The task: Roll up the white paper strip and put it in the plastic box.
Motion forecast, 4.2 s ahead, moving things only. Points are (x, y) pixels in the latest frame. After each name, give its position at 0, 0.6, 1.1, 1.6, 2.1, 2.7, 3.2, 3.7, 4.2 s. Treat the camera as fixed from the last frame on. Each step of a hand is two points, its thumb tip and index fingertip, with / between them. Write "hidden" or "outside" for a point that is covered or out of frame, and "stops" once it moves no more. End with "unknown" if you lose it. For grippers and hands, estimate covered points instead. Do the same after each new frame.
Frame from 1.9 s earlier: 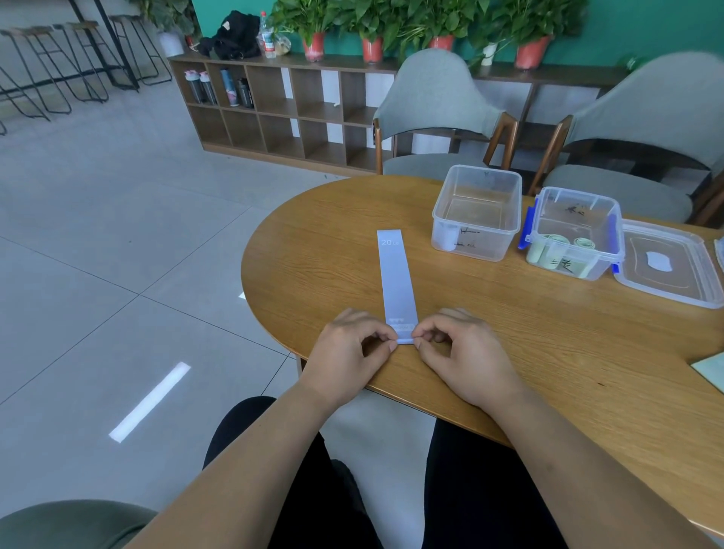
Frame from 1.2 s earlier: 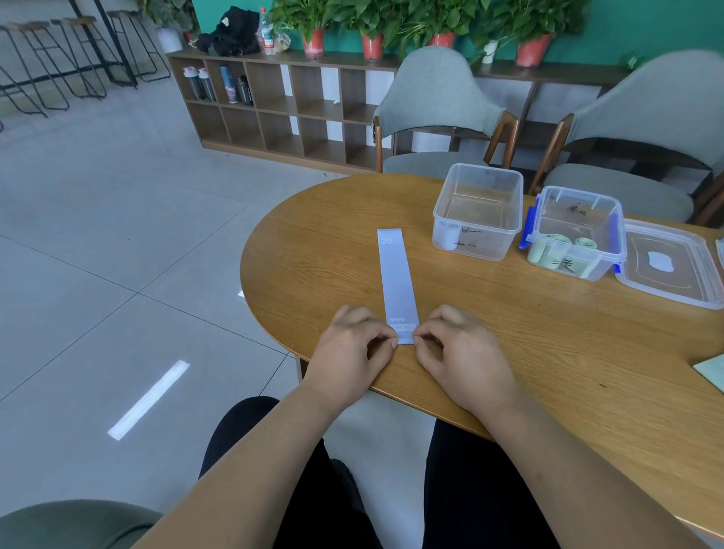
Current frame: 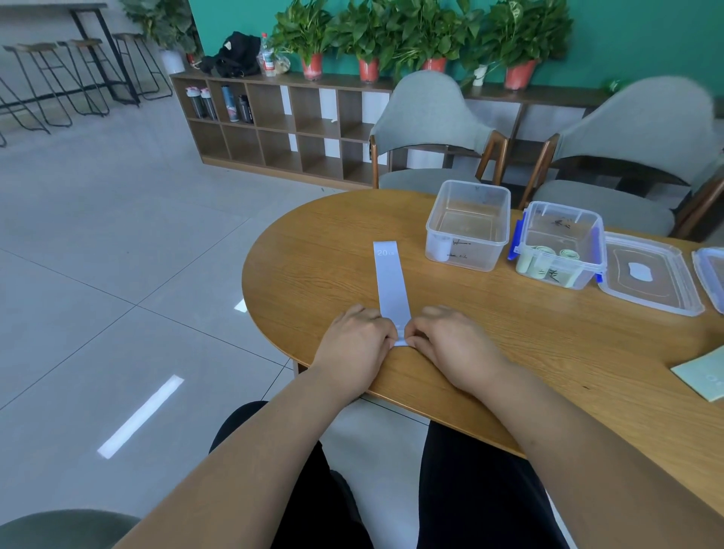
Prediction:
left hand: (389, 333)/(391, 341) (390, 332)/(384, 343) (383, 336)/(389, 335) (388, 333)/(389, 331) (386, 327)/(389, 330) (387, 329)/(387, 326) (382, 328)/(389, 317) (384, 324)/(388, 316) (383, 321)/(383, 316)
right hand: (410, 337)/(410, 341) (409, 340)/(413, 339) (411, 334)/(410, 337) (412, 332)/(412, 333) (409, 337)/(408, 331) (407, 331)/(408, 328) (407, 324)/(407, 319) stops

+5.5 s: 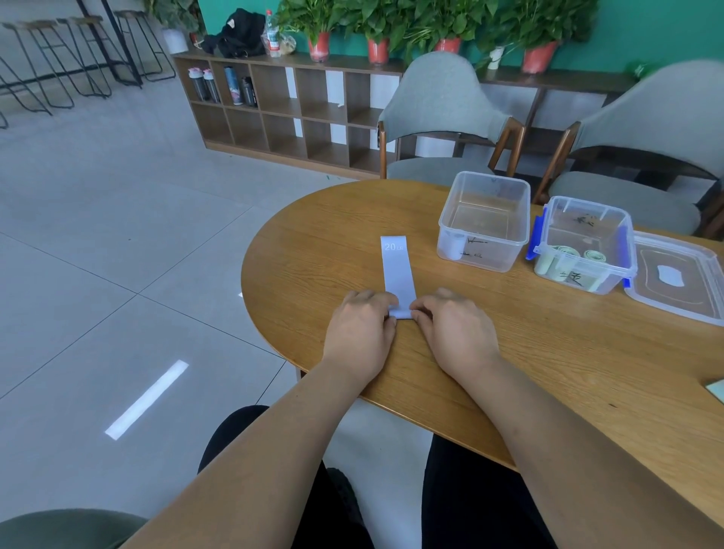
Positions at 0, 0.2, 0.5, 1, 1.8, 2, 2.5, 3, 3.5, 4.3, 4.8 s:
pale bluish-white paper strip: (398, 280) (397, 278) (397, 277) (398, 281) (405, 304) (404, 303) (405, 299) (399, 299) stops
left hand: (388, 317)/(394, 303) (388, 316)/(392, 308) (388, 312)/(391, 305) (386, 315)/(390, 306) (386, 336)/(391, 329) (387, 337)/(390, 329) (388, 328)/(391, 321) (388, 336)/(390, 325) (391, 341)/(393, 329) (390, 336)/(391, 323) (384, 330)/(392, 316)
right hand: (418, 307)/(414, 306) (416, 309)/(413, 304) (416, 310)/(413, 298) (417, 314)/(416, 305) (418, 334)/(414, 332) (419, 329)/(417, 323) (424, 335)/(416, 322) (424, 335)/(421, 324) (425, 336)/(420, 326) (423, 328)/(416, 315) (424, 324)/(418, 311)

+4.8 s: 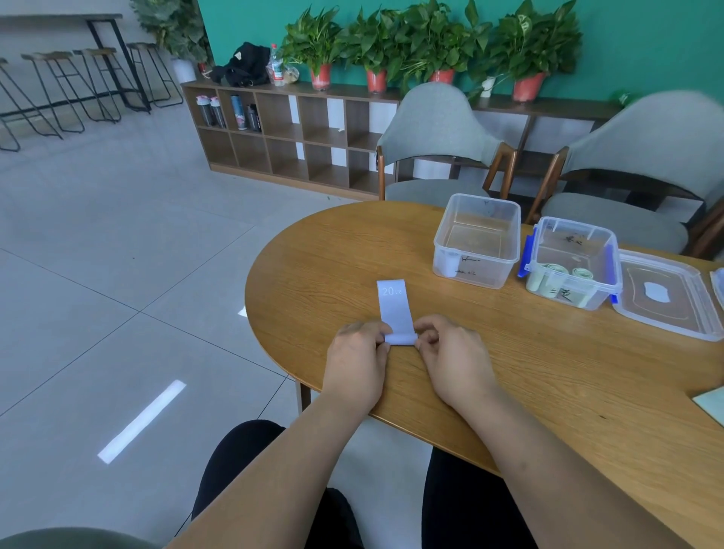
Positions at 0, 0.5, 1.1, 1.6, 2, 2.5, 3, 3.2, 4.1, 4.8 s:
pale bluish-white paper strip: (396, 314) (402, 320) (401, 317) (400, 314) (402, 314) (401, 311) (401, 309) (400, 308) (400, 303) (400, 298)
left hand: (382, 344)/(390, 331) (383, 345)/(388, 333) (386, 335)/(389, 328) (385, 337)/(388, 322) (385, 330)/(388, 316) (385, 329)/(388, 313) (384, 323)/(387, 306) (384, 323)/(388, 308) (386, 313)/(389, 299) (393, 304)/(390, 293)
right hand: (421, 339)/(415, 326) (419, 341)/(414, 336) (420, 331)/(418, 332) (418, 330)/(415, 323) (418, 329)/(419, 323) (421, 327)/(417, 317) (421, 321)/(418, 314) (419, 315)/(416, 312) (414, 306)/(413, 301) (411, 302)/(413, 293)

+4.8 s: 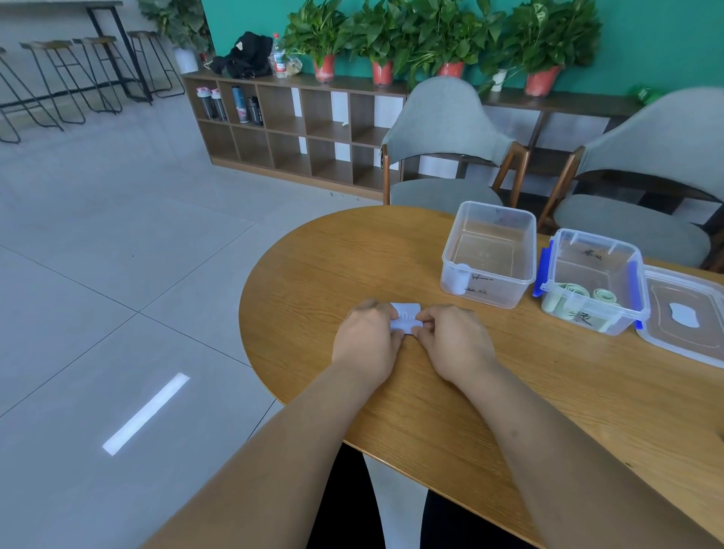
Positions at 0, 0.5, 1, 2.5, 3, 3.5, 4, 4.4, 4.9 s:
pale bluish-white paper strip: (405, 319) (405, 316) (406, 311) (423, 308) (453, 323) (490, 305) (488, 248) (493, 233) (487, 275)
left hand: (398, 327)/(394, 313) (394, 321)/(394, 307) (393, 309)/(395, 294) (415, 311)/(422, 300) (442, 326)/(454, 318) (483, 307)/(491, 293) (484, 253)/(480, 243) (478, 236)/(480, 217) (472, 279)/(476, 252)
right hand: (417, 325)/(419, 314) (419, 311)/(418, 311) (418, 314)/(417, 301) (430, 304)/(431, 294) (461, 314)/(467, 313) (500, 300)/(492, 289) (497, 246)/(488, 238) (509, 224)/(508, 227) (493, 266)/(487, 256)

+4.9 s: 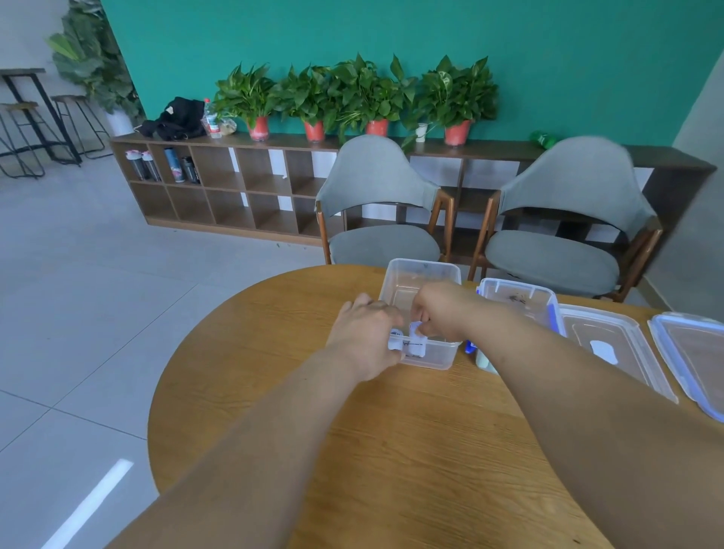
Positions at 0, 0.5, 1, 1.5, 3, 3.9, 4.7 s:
pale bluish-white paper strip: (417, 340) (410, 349) (408, 352) (410, 353) (407, 351) (404, 349) hidden
left hand: (402, 348)/(403, 318) (398, 341)/(394, 329) (397, 338)/(393, 326) (396, 338)/(394, 326) (390, 336)/(405, 315) (390, 337)/(393, 325) (415, 336)/(416, 305)
right hand: (421, 330)/(416, 319) (419, 340)/(408, 333) (419, 338)/(405, 337) (420, 336)/(413, 335) (422, 332)/(414, 325) (417, 333)/(422, 336) (441, 308)/(441, 317)

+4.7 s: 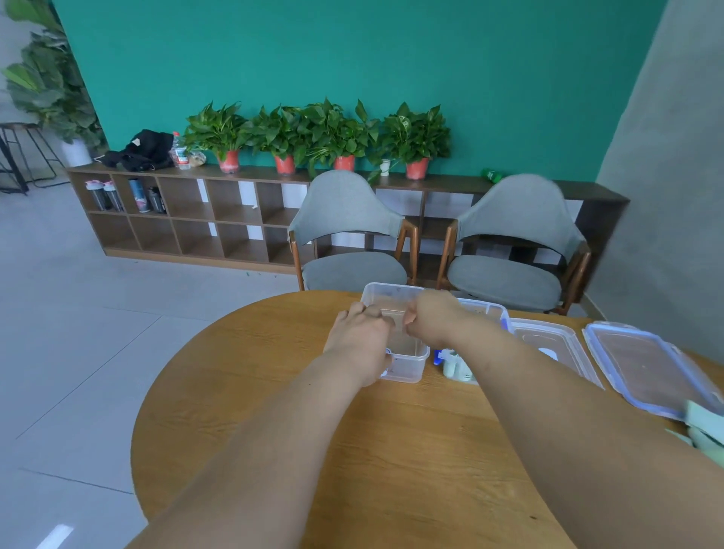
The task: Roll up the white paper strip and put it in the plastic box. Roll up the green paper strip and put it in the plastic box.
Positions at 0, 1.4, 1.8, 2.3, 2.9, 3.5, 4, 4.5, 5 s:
light green paper strip: hidden (674, 468) (674, 468) (658, 462) (656, 467) (622, 504) (460, 527) (382, 497) (336, 448)
left hand: (391, 350)/(391, 323) outside/(665, 522) (651, 529)/(633, 510) (605, 495)/(605, 463) (601, 473)/(593, 453) (516, 469)/(529, 453) (406, 454)/(405, 448) (325, 428)/(332, 430) (294, 395)/(302, 376)
right hand: (413, 324)/(412, 332) outside/(678, 526) (676, 531)/(653, 481) (623, 501)/(627, 497) (610, 492)/(617, 502) (532, 485)/(523, 450) (418, 466)/(419, 463) (348, 423)/(348, 415) (335, 398)/(334, 385)

